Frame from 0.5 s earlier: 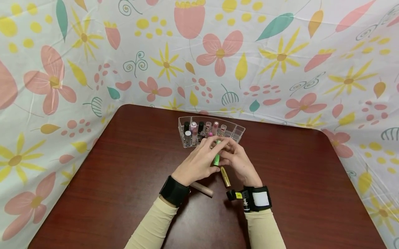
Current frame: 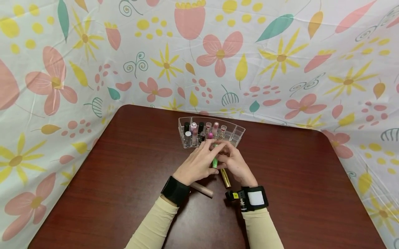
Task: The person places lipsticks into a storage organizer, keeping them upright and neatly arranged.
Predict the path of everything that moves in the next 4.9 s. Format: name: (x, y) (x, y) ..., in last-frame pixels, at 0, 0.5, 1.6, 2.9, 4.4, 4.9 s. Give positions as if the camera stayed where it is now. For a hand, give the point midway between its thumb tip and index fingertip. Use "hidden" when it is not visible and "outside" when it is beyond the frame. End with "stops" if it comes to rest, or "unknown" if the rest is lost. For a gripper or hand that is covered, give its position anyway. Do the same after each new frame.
green lipstick tube: (216, 159) (219, 156) (227, 135) stops
left hand: (228, 157) (196, 132) (193, 136) (193, 136) (229, 147) (231, 167)
right hand: (222, 148) (226, 149) (235, 131) (235, 134) (251, 143) (239, 161)

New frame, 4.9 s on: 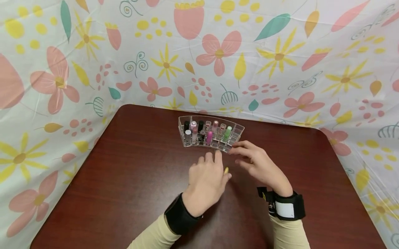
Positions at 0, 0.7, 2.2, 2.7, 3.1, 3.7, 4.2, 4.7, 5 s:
shiny gold lipstick: (226, 172) (226, 171) (225, 160) (222, 151) (220, 148) (220, 145) stops
left hand: (230, 164) (229, 178) (227, 162) (224, 153) (220, 148) (220, 145) stops
right hand: (238, 158) (232, 172) (232, 162) (232, 156) (237, 153) (229, 150) (230, 145) stops

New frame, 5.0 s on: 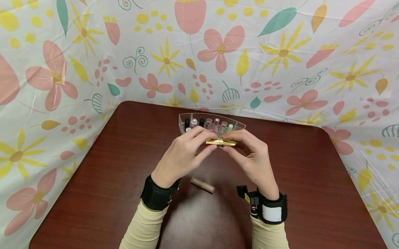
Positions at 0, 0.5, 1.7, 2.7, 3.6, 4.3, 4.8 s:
shiny gold lipstick: (221, 142) (219, 138) (244, 127) (236, 134) stops
left hand: (223, 143) (228, 139) (217, 151) (215, 156) (213, 156) (204, 143) (211, 159)
right hand: (230, 145) (230, 131) (251, 123) (242, 131) (247, 132) (251, 127) (233, 147)

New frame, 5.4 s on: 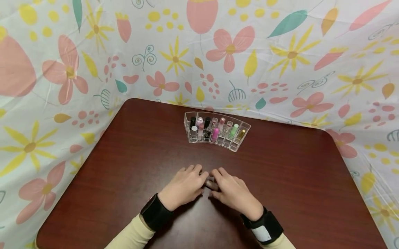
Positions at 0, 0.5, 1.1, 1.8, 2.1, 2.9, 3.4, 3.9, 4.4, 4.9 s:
beige lipstick tube: (209, 184) (210, 187) (219, 156) (225, 145) (225, 144) (227, 144) (226, 144) (221, 142) (218, 142) (220, 145)
left hand: (209, 184) (211, 187) (219, 157) (223, 144) (222, 142) (225, 142) (224, 142) (223, 137) (232, 140) (232, 139)
right hand: (217, 185) (220, 191) (230, 160) (239, 148) (237, 145) (239, 147) (238, 147) (231, 146) (226, 139) (229, 137)

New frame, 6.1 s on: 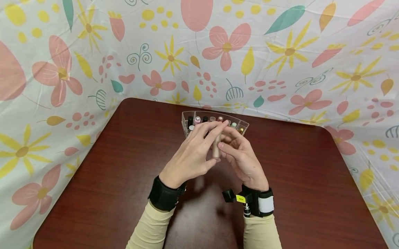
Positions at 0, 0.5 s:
beige lipstick tube: (216, 145) (227, 132)
left hand: (228, 140) (207, 142)
right hand: (224, 134) (237, 126)

